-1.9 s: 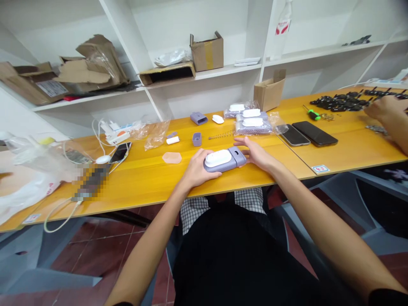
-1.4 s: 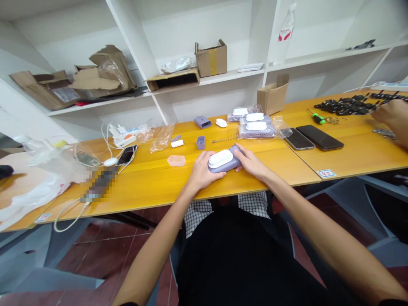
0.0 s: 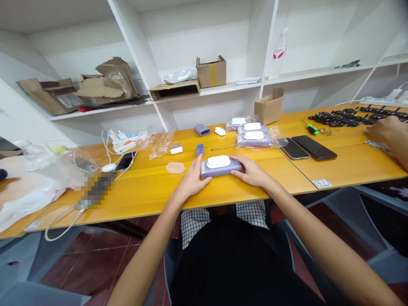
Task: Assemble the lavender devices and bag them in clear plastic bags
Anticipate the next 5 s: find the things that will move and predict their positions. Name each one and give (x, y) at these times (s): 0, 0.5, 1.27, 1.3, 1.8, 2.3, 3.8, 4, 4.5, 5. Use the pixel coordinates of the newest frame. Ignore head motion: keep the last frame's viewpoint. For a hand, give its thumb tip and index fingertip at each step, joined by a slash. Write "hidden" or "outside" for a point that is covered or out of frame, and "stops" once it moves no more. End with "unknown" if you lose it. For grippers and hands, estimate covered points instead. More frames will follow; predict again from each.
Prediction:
clear plastic bag: (162, 144) (162, 144) (162, 144) (162, 144) (162, 144) (163, 145) (215, 189) (218, 185) (204, 185) (188, 183)
left hand: (211, 179)/(203, 156) (202, 178)/(201, 165) (201, 177)/(200, 166) (201, 178)/(200, 166) (203, 179)/(201, 171) (169, 157)/(165, 153) (187, 208)/(192, 191) (206, 198)/(202, 175) (196, 169)/(194, 165) (214, 193)/(219, 166)
right hand: (232, 172)/(229, 158) (242, 170)/(241, 159) (241, 171)/(240, 161) (241, 171)/(240, 161) (242, 171)/(241, 161) (242, 171)/(241, 161) (239, 177)/(235, 162) (235, 177)/(232, 161) (230, 168)/(233, 157) (241, 157)/(241, 145)

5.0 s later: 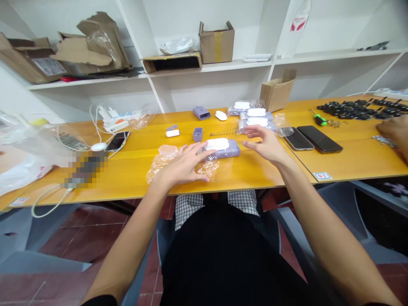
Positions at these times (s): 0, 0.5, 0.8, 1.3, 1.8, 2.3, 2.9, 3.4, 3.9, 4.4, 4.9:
lavender device with white oval top: (221, 149) (234, 147) (255, 144) (244, 140) (236, 156) (239, 154) (232, 155) (224, 159) (218, 155) (209, 156) (197, 164)
clear plastic bag: (182, 167) (183, 167) (187, 168) (189, 168) (177, 169) (178, 169) (182, 167) (182, 168) (181, 166) (184, 165) (192, 163)
left hand: (209, 179)/(216, 152) (205, 168)/(219, 165) (213, 171)/(215, 170) (211, 167)/(212, 167) (207, 164)/(210, 164) (206, 160)/(207, 162) (212, 153)/(212, 155) (212, 149)/(212, 152) (210, 165)/(209, 145) (217, 166)/(216, 144) (208, 168)/(208, 143)
right hand: (241, 143)/(242, 130) (241, 161)/(241, 140) (261, 156)/(264, 141) (250, 157)/(250, 139) (247, 169)/(242, 149) (249, 165)/(241, 143) (242, 169)/(236, 147) (233, 171)/(227, 153) (228, 165)/(229, 146) (218, 165)/(217, 153) (228, 160)/(225, 155)

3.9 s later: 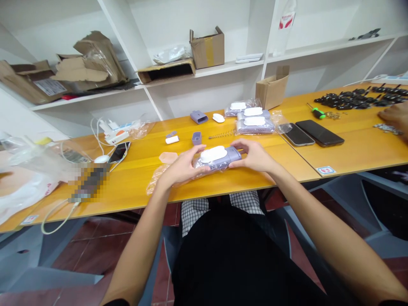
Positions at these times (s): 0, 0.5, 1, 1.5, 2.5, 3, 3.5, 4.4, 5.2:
lavender device with white oval top: (217, 158) (208, 160) (197, 169) (203, 166) (212, 170) (215, 174) (213, 169) (216, 166) (213, 165)
clear plastic bag: (182, 173) (185, 171) (193, 168) (199, 167) (217, 164) (218, 165) (214, 163) (216, 160) (213, 159)
left hand: (211, 169)/(208, 149) (218, 169)/(215, 147) (208, 172)/(207, 147) (209, 175)/(207, 156) (218, 145)/(216, 151) (221, 149)/(218, 142) (214, 144)/(212, 143) (212, 140)/(211, 138) (207, 131)/(204, 135)
right hand: (228, 167)/(228, 148) (219, 168)/(216, 156) (229, 162)/(225, 157) (222, 161)/(221, 155) (253, 146)/(254, 142) (249, 150)/(249, 138) (230, 143)/(234, 139) (225, 131)/(230, 134) (216, 148)/(223, 131)

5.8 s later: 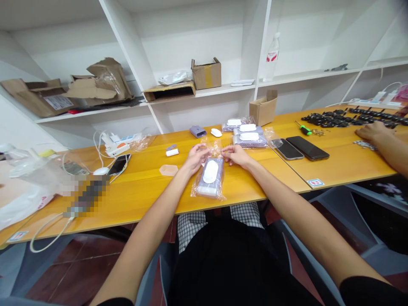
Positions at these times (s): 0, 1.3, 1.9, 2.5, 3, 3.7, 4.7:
lavender device with white oval top: (210, 176) (218, 178) (217, 176) (219, 174) (219, 176) (220, 176) (218, 188)
clear plastic bag: (210, 172) (217, 174) (216, 173) (218, 173) (218, 173) (219, 176) (217, 188)
left hand: (210, 149)/(205, 145) (203, 150)/(200, 150) (209, 154)/(205, 148) (208, 148)/(204, 152) (212, 151)/(209, 150) (212, 159)/(208, 157) (204, 176)/(212, 174)
right hand: (219, 154)/(221, 152) (226, 153)/(228, 152) (221, 154)/(227, 151) (228, 156)/(226, 145) (222, 149)/(226, 149) (226, 159)/(230, 155) (234, 170)/(229, 174)

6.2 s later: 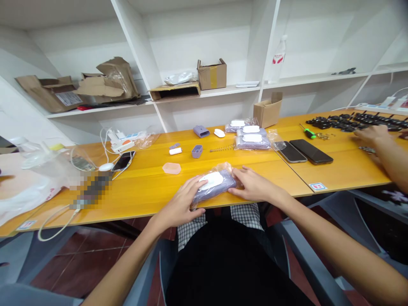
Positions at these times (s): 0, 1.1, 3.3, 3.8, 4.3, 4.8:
lavender device with white oval top: (212, 184) (251, 148) stops
clear plastic bag: (215, 182) (253, 148) stops
clear plastic bag: (143, 140) (143, 140) (145, 139) (150, 144) (156, 144) (156, 144)
left hand: (204, 209)/(209, 180) (223, 157)/(222, 152) (158, 148)/(153, 146) (166, 155)/(161, 155) unknown
right hand: (229, 190)/(225, 177) (258, 155)/(261, 143) (219, 184)/(220, 169) stops

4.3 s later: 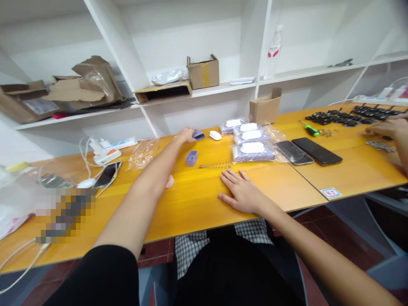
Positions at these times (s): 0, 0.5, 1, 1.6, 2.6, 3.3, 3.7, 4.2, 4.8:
hollow lavender housing shell: (196, 140) (199, 145) (202, 181) (233, 192) (222, 183) (222, 179) (221, 175) (218, 182) (221, 183)
small white and lavender part: (166, 158) (166, 158) (166, 158) (166, 158) (168, 158) (181, 150) hidden hidden hidden
white oval cover: (215, 135) (215, 135) (215, 135) (215, 135) (215, 135) (215, 135) (217, 134) (211, 145) (212, 150)
right hand: (218, 196)/(218, 177) (219, 196)/(219, 177) (222, 194)/(219, 175) (228, 173)/(228, 174) (221, 189)/(216, 170) stops

